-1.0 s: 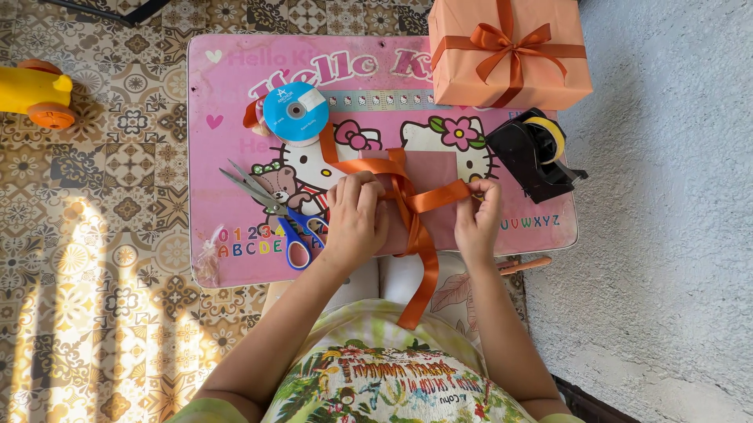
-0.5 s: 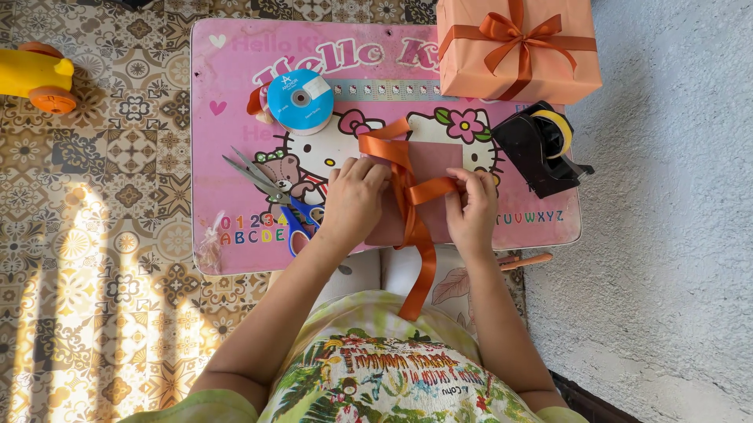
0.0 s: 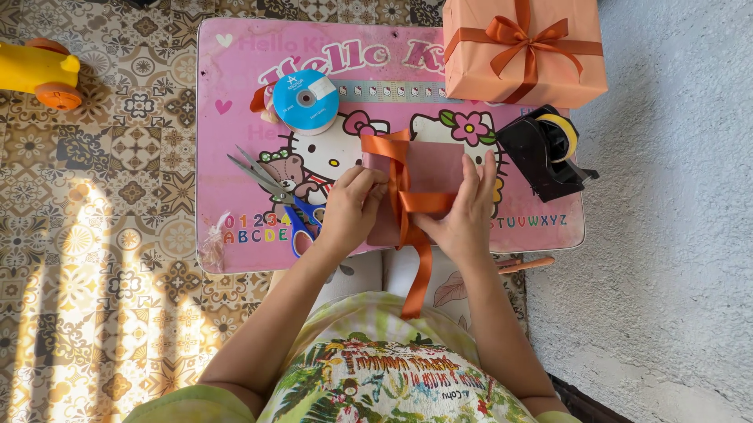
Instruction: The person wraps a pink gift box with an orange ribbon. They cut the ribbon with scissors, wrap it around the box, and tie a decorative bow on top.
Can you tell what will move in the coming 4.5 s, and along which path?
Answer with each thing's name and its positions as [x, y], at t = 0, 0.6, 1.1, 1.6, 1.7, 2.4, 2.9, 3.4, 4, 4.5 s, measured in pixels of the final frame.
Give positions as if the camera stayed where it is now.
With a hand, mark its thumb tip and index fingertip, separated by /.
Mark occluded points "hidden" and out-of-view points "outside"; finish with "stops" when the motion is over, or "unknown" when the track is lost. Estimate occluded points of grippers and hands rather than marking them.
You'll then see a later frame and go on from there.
pink gift box: [415, 194] [416, 191] [423, 189] [417, 195] [417, 195] [428, 185] [467, 181] [448, 178] [427, 175] [427, 175]
orange ribbon: [402, 200] [416, 194] [420, 181] [367, 175] [368, 170] [375, 167] [284, 174] [256, 145] [278, 73] [327, 144]
left hand: [381, 187]/[384, 179] [400, 187]/[409, 179] [403, 208]/[387, 178] [260, 162]/[257, 133] [216, 142]/[197, 100] [349, 166]/[350, 151] [86, 171]/[100, 163] [6, 66]/[37, 65] [44, 16]/[61, 5] [342, 198]/[340, 188]
right hand: [414, 213]/[467, 156] [408, 206]/[462, 152] [472, 167]/[473, 164] unknown

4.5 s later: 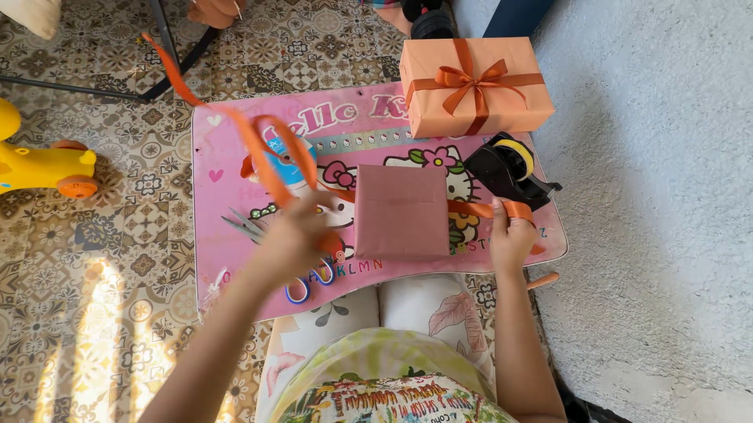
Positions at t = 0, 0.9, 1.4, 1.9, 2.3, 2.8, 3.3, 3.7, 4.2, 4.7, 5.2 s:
pink gift box: [402, 210] [402, 210] [402, 210] [402, 210] [402, 210] [402, 210] [402, 210] [402, 210] [402, 210] [394, 224] [402, 211]
orange ribbon: [308, 194] [370, 172] [273, 163] [466, 187] [503, 197] [413, 177] [417, 213] [430, 236] [407, 221] [397, 234] [401, 210]
left hand: [326, 241]/[322, 232] [336, 172]/[333, 158] unknown
right hand: [496, 200]/[494, 202] [565, 147]/[561, 142] [398, 110]/[398, 90] [401, 209]/[400, 157] [411, 198]/[420, 178] [432, 215]/[430, 203] [460, 229]/[457, 218] [447, 238]/[442, 232] [443, 232]/[439, 223] [435, 221]/[436, 215] [451, 204]/[456, 201]

